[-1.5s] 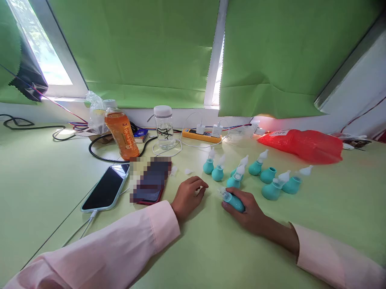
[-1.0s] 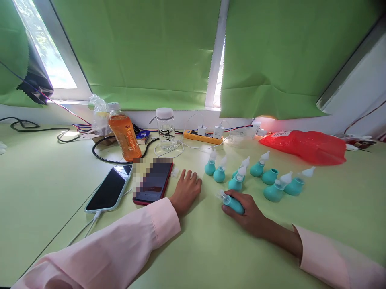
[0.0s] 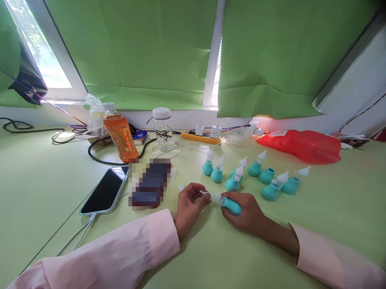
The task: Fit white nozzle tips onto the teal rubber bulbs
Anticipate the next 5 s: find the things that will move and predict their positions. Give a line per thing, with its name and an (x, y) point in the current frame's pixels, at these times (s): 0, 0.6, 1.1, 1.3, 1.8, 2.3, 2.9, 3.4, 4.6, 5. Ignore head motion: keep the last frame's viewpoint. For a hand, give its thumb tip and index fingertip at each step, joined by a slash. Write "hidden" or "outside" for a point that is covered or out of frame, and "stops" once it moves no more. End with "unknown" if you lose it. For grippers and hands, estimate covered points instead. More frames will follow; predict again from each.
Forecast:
teal rubber bulb: (232, 206) (234, 209) (234, 206) (234, 206) (238, 209) (237, 208) (197, 168) (194, 178) stops
white nozzle tip: (206, 194) (211, 197) (215, 197) (216, 199) (218, 202) (218, 201) (191, 157) (194, 161) stops
clear plastic connector: (218, 199) (220, 199) (222, 199) (222, 201) hidden hidden hidden (194, 169) stops
left hand: (212, 193)/(206, 192) (216, 194)/(215, 201) (215, 194)/(217, 193) (218, 197)/(220, 197) (220, 202)/(222, 201) (220, 198)/(222, 198) (197, 160)/(195, 157) (197, 166)/(198, 162) (188, 175)/(185, 172) (178, 193)/(187, 187)
right hand: (225, 206)/(221, 202) (223, 205)/(221, 195) (221, 205)/(220, 198) (221, 207)/(221, 205) (221, 209)/(226, 214) (220, 206)/(223, 210) (219, 206)/(218, 196) (217, 207)/(217, 203) (283, 162)/(274, 168) (271, 167)/(272, 172)

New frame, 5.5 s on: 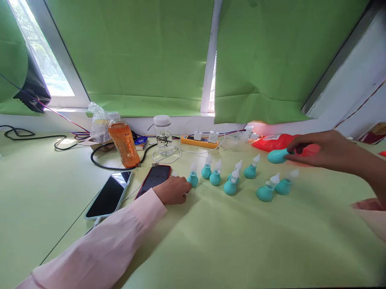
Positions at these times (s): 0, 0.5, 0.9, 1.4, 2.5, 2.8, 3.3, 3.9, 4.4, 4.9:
teal rubber bulb: (243, 191) (220, 207) (218, 199) (217, 190) stops
left hand: (182, 194)/(185, 194) (172, 170)/(179, 169) (180, 179)/(174, 174) (187, 197)/(189, 192) (199, 216)/(203, 210) stops

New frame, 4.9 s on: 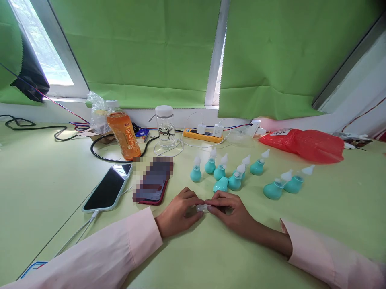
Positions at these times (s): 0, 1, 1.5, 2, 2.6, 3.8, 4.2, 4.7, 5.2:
teal rubber bulb: (221, 185) (221, 185) (221, 185) (221, 185) (221, 185) (219, 204) (217, 207) (221, 204) (223, 209)
clear plastic connector: (202, 208) (201, 207) (203, 206) (203, 208) (201, 200) (198, 201) (197, 196) (199, 200) (203, 206)
left hand: (202, 213)/(208, 206) (202, 212)/(206, 205) (202, 211)/(207, 206) (202, 212)/(207, 205) (198, 205)/(205, 196) (196, 203)/(202, 199) (196, 200)/(204, 190) (200, 204)/(200, 198) (207, 212)/(205, 201)
right hand: (210, 207)/(203, 205) (211, 213)/(204, 206) (213, 212)/(205, 201) (213, 214)/(204, 207) (218, 200)/(209, 191) (216, 211)/(221, 212) (215, 214)/(209, 202) (218, 213)/(212, 200) (219, 217)/(213, 202)

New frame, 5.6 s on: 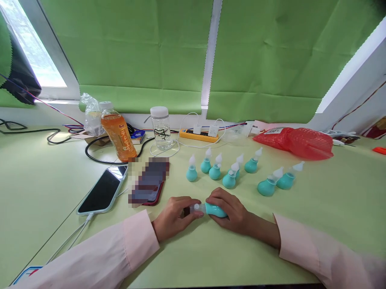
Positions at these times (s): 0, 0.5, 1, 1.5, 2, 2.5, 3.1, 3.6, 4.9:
teal rubber bulb: (216, 210) (215, 209) (214, 212) (214, 214) (220, 201) (224, 211) (223, 217) (222, 214) (189, 163)
white nozzle tip: hidden hidden hidden hidden (177, 211) (195, 211) (196, 213) (195, 211) hidden
clear plastic connector: (199, 208) (200, 210) (202, 216) (203, 218) (209, 199) (206, 210) (206, 215) (205, 212) hidden
left hand: (203, 213)/(202, 206) (203, 218)/(205, 208) (204, 221)/(208, 211) (204, 225)/(210, 215) (179, 219)/(182, 205) (203, 221)/(198, 212) (203, 222)/(197, 217) (204, 222)/(201, 214) (200, 167)/(196, 159)
right hand: (212, 210)/(206, 205) (206, 217)/(204, 208) (208, 227)/(203, 211) (210, 232)/(205, 215) (210, 211)/(208, 203) (215, 217)/(210, 207) (211, 222)/(208, 214) (209, 223)/(206, 212) (215, 209)/(212, 202)

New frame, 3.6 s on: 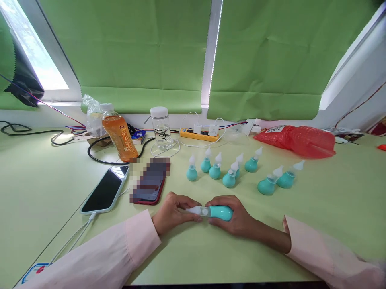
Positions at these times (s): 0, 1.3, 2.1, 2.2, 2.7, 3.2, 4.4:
teal rubber bulb: (192, 174) (192, 174) (218, 206) stops
teal rubber bulb: (221, 213) (189, 163) stops
white nozzle tip: (192, 160) hidden (199, 199) (194, 197) (193, 195) (193, 185) (188, 181)
white nozzle tip: (195, 210) hidden (187, 149) stops
clear plastic connector: (192, 166) hidden (205, 201) (202, 200) stops
clear plastic connector: (205, 211) hidden (187, 155) stops
left hand: (204, 221)/(201, 213) (200, 166)/(196, 159) (201, 203)/(205, 195) (201, 203)/(202, 195) (197, 200)/(195, 197) (197, 200)/(200, 200) (190, 191)/(194, 190)
right hand: (208, 221)/(206, 211) (214, 208)/(212, 201) (208, 207)/(203, 198) (207, 207)/(203, 197) (208, 204)/(205, 194) (207, 205)/(204, 197) (208, 207)/(207, 197)

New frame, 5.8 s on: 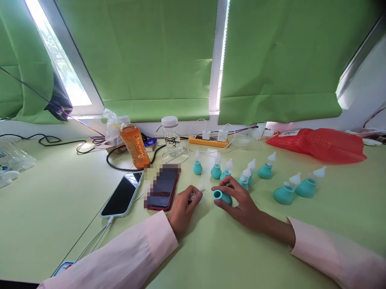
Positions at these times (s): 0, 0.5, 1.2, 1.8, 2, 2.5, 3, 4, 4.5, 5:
teal rubber bulb: (223, 197) (217, 191) stops
teal rubber bulb: (243, 184) (243, 184) (240, 189) (215, 235) (209, 220) (200, 214) stops
white nozzle tip: (247, 173) (247, 173) (245, 173) (238, 201) (235, 214) hidden hidden hidden hidden hidden
clear plastic connector: (193, 196) (199, 194) (206, 198) (206, 196) (206, 196) (206, 196) hidden hidden hidden hidden
left hand: (201, 193)/(199, 200) (197, 199)/(203, 190) (198, 202)/(204, 196) (228, 253)/(228, 214) (220, 228)/(222, 218) (211, 216)/(212, 207) (212, 208)/(205, 207) stops
right hand: (216, 201)/(212, 192) (218, 191)/(214, 182) (238, 169)/(235, 170) (230, 205)/(248, 229) (221, 205)/(232, 220) (219, 196)/(232, 209) (219, 207)/(215, 203) (216, 206)/(212, 205) (217, 208)/(212, 208) (217, 204)/(215, 206)

